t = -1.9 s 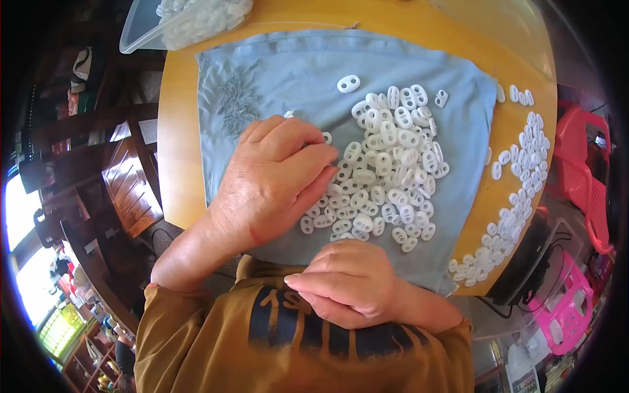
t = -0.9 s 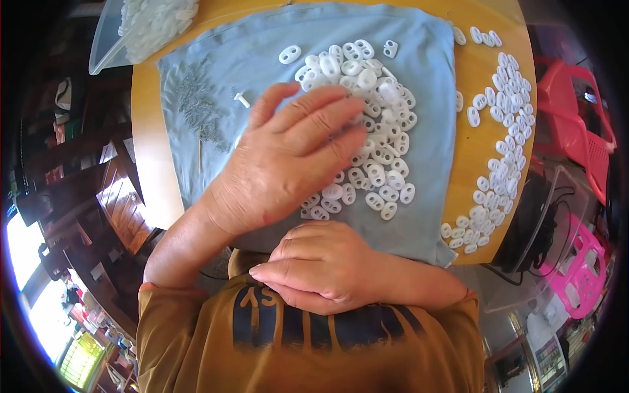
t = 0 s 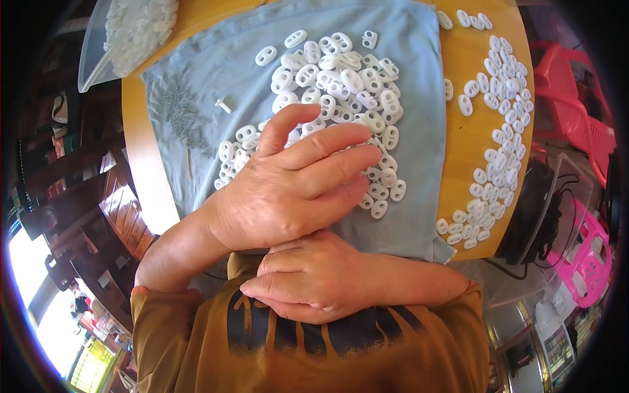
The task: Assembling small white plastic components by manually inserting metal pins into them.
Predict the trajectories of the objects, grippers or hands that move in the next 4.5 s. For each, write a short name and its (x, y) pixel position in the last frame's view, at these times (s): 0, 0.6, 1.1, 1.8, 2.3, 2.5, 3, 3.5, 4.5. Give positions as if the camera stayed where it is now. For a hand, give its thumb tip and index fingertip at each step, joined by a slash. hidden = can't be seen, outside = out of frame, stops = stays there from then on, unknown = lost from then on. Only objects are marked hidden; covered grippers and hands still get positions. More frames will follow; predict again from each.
white plastic cord-lock insert: hidden hidden (211, 201) (203, 201) (199, 208) (206, 213) (223, 212) (226, 217) (226, 216)
small metal spring: hidden hidden hidden hidden (208, 215) (215, 217) (218, 217) (217, 223) (228, 217)
left hand: (327, 199)/(352, 187) (315, 216)/(321, 195) (214, 205)/(201, 194) (207, 204)/(195, 198) (198, 223)/(198, 193) (205, 229)/(203, 200) (222, 222)/(215, 205) (226, 227)/(218, 210) (223, 224)/(221, 206)
right hand: (267, 297)/(249, 288) (280, 275)/(255, 275) (240, 206)/(219, 196) (224, 149)/(219, 145) (221, 218)/(204, 212) (226, 220)/(212, 212) (235, 216)/(205, 209) (234, 218)/(201, 215) (233, 218)/(219, 204)

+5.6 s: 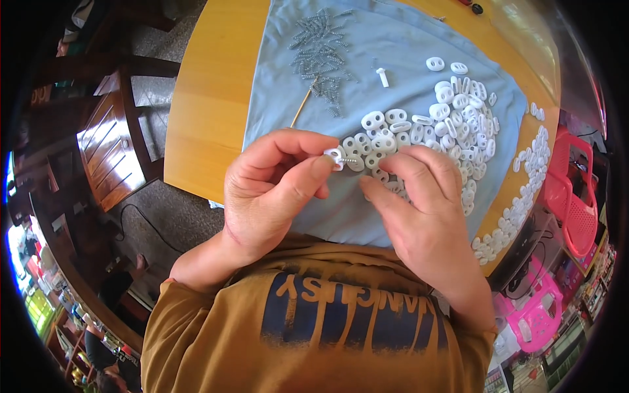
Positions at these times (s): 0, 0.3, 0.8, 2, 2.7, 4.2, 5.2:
white plastic cord-lock insert: (334, 158) (336, 162) (371, 183) hidden (394, 188) (400, 188) (408, 212)
white oval cord-lock shell: hidden hidden (415, 181) (425, 189) (408, 190) (413, 185) (419, 209)
left hand: (322, 165)/(326, 144) (324, 172)/(331, 147) (352, 189)/(372, 164) unknown
right hand: (387, 206)/(378, 183) (384, 202)/(382, 193) (433, 191)/(418, 165) (437, 197)/(423, 157) (410, 193)/(410, 161) (405, 203)/(415, 145) (407, 225)/(420, 160)

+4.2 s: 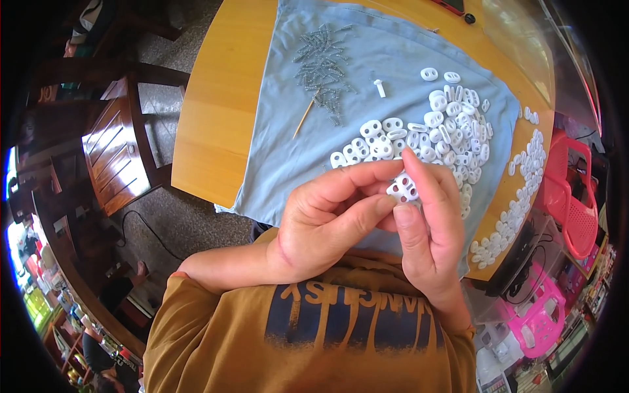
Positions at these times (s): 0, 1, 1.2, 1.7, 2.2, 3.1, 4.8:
white plastic cord-lock insert: (396, 191) (404, 213) (404, 216) (400, 218) (403, 205) (400, 69) hidden
white oval cord-lock shell: (408, 187) (414, 208) (414, 212) (407, 217) (408, 206) (410, 63) hidden
left hand: (381, 205)/(394, 165) (387, 228)/(407, 191) (391, 232)/(404, 198) (387, 230)/(397, 210) (388, 219)/(402, 200) (387, 73)/(390, 30) unknown
right hand: (401, 204)/(408, 149) (403, 224)/(413, 163) (404, 227)/(413, 168) (402, 224)/(405, 181) (405, 211)/(407, 171) (382, 217)/(383, 199) (367, 259)/(365, 241)

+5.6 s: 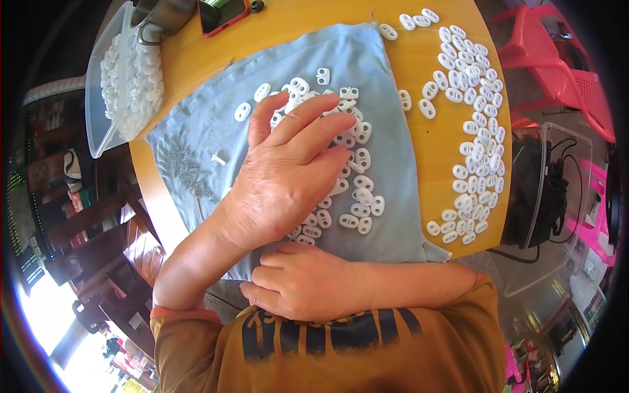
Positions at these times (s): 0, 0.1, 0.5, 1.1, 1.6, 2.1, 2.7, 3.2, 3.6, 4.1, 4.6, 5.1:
white plastic cord-lock insert: hidden hidden hidden (240, 245) hidden hidden (209, 252) (223, 259) (232, 255) (231, 251) (230, 246) (225, 235)
small metal spring: hidden hidden hidden hidden hidden hidden (221, 246) (233, 256) (232, 254) (235, 252) (236, 244) (235, 232)
left hand: (321, 174)/(329, 163) (325, 170)/(329, 159) (353, 174)/(357, 159) (240, 253)/(237, 245) (251, 256)/(241, 244) (245, 252)/(230, 241) (209, 257)/(202, 248) (223, 263)/(216, 254) (231, 260)/(225, 255) (229, 257)/(226, 246) (229, 255)/(225, 246) (223, 241)/(218, 228)
right hand: (270, 304)/(270, 293) (270, 302)/(271, 293) (274, 290)/(257, 281) (271, 271)/(244, 267) (213, 159)/(213, 153) (227, 149)/(233, 141) (227, 245)/(220, 239) (240, 258)/(230, 252) (241, 255)/(229, 255) (242, 254)/(231, 248) (239, 248)/(235, 237) (233, 234)/(236, 225)

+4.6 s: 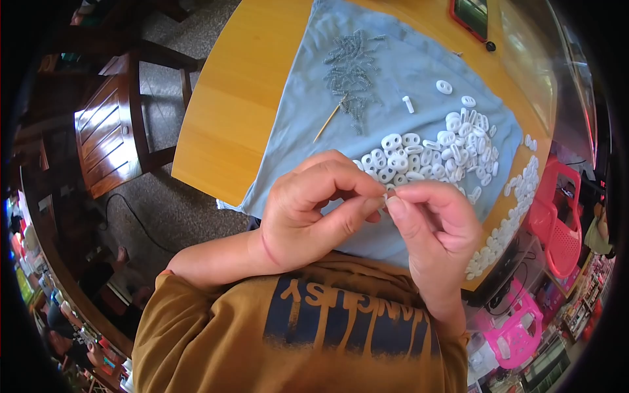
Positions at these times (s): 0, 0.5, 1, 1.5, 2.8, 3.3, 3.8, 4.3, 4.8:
white plastic cord-lock insert: (386, 197) (400, 184) (408, 185) (385, 186) (418, 228) (424, 227) (423, 225) (423, 218) (424, 216)
small metal spring: (390, 198) (407, 187) (416, 188) (395, 188) (428, 231) hidden hidden hidden hidden
white oval cord-lock shell: hidden hidden hidden (409, 225) (440, 229) (435, 227) (433, 223) (433, 219) (434, 215)
left hand: (369, 205)/(376, 194) (387, 188)/(390, 169) (392, 190)/(396, 173) (373, 188)/(376, 171) (405, 228)/(415, 213) (412, 228)/(423, 214) (410, 225)/(419, 210) (410, 216)/(417, 204) (410, 220)/(416, 204)
right hand: (393, 205)/(400, 192) (410, 189)/(409, 181) (423, 192)/(422, 189) (412, 234)/(419, 222) (445, 242)/(447, 213) (427, 235)/(443, 216) (430, 234)/(441, 210) (427, 230)/(442, 207) (431, 228)/(440, 199)

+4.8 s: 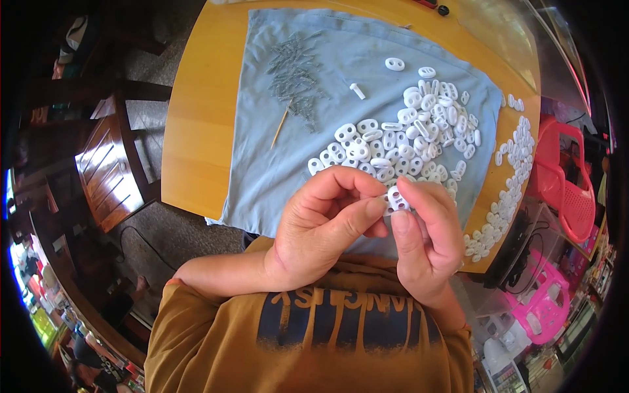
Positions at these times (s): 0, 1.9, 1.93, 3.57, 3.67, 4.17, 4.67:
white oval cord-lock shell: (398, 198) (394, 215) (395, 213) hidden hidden hidden hidden
small metal spring: (405, 27) (405, 27) (405, 27) hidden hidden hidden (420, 111)
left hand: (373, 208)/(378, 190) (384, 227)/(390, 206) (383, 227)/(389, 205) (399, 23)/(389, 17) (400, 25)/(389, 19) (393, 21)/(388, 16) (421, 82)/(421, 88)
right hand: (399, 212)/(401, 180) (399, 223)/(393, 192) (398, 222)/(392, 190) (344, 245)/(344, 227) (345, 246)/(345, 229) (344, 249)/(347, 230) (385, 226)/(395, 204)

